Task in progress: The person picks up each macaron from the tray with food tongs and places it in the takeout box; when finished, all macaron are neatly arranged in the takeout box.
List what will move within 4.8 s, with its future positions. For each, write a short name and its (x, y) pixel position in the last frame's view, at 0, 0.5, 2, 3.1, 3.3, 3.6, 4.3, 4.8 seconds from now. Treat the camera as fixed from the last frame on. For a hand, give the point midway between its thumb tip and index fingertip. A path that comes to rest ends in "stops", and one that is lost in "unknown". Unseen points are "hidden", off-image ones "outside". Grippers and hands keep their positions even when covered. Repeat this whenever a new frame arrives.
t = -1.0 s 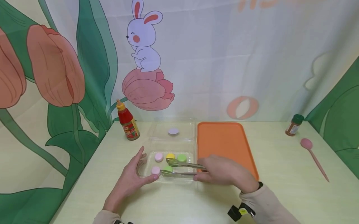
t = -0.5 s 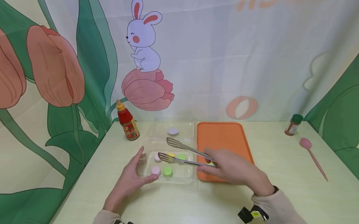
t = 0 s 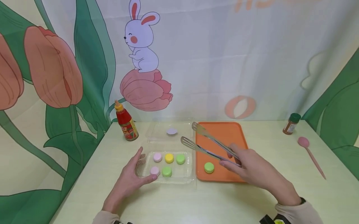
metal food tongs: (218, 149) (234, 162) (235, 177) (212, 165) (206, 167) (203, 167) stops
green macaron: (209, 167) (209, 167) (211, 166) (187, 157) (182, 162) (179, 166) (180, 169) (181, 171)
right hand: (221, 159) (237, 171) (237, 181) (220, 170) (213, 170) (208, 170) (204, 169) (205, 168)

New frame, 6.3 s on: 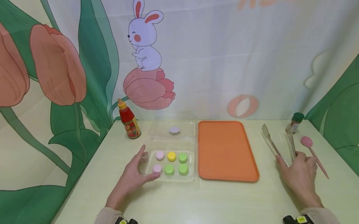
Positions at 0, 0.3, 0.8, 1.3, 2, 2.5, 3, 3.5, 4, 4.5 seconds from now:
left hand: (155, 155) (155, 155) (155, 154) (150, 149) (151, 130) (150, 135) (152, 138) (152, 137) (151, 138) (151, 140)
right hand: (279, 153) (278, 155) (276, 153) (259, 136) (207, 125) (197, 133) (194, 136) (194, 134) (194, 136) (195, 138)

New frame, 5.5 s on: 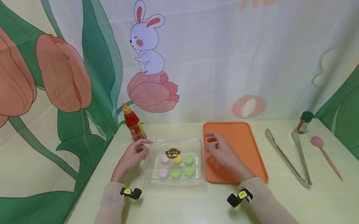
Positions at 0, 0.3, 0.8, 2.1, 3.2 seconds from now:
left hand: (152, 143) (153, 143) (153, 142) (151, 161) (152, 161)
right hand: (202, 138) (202, 152) (199, 159) stops

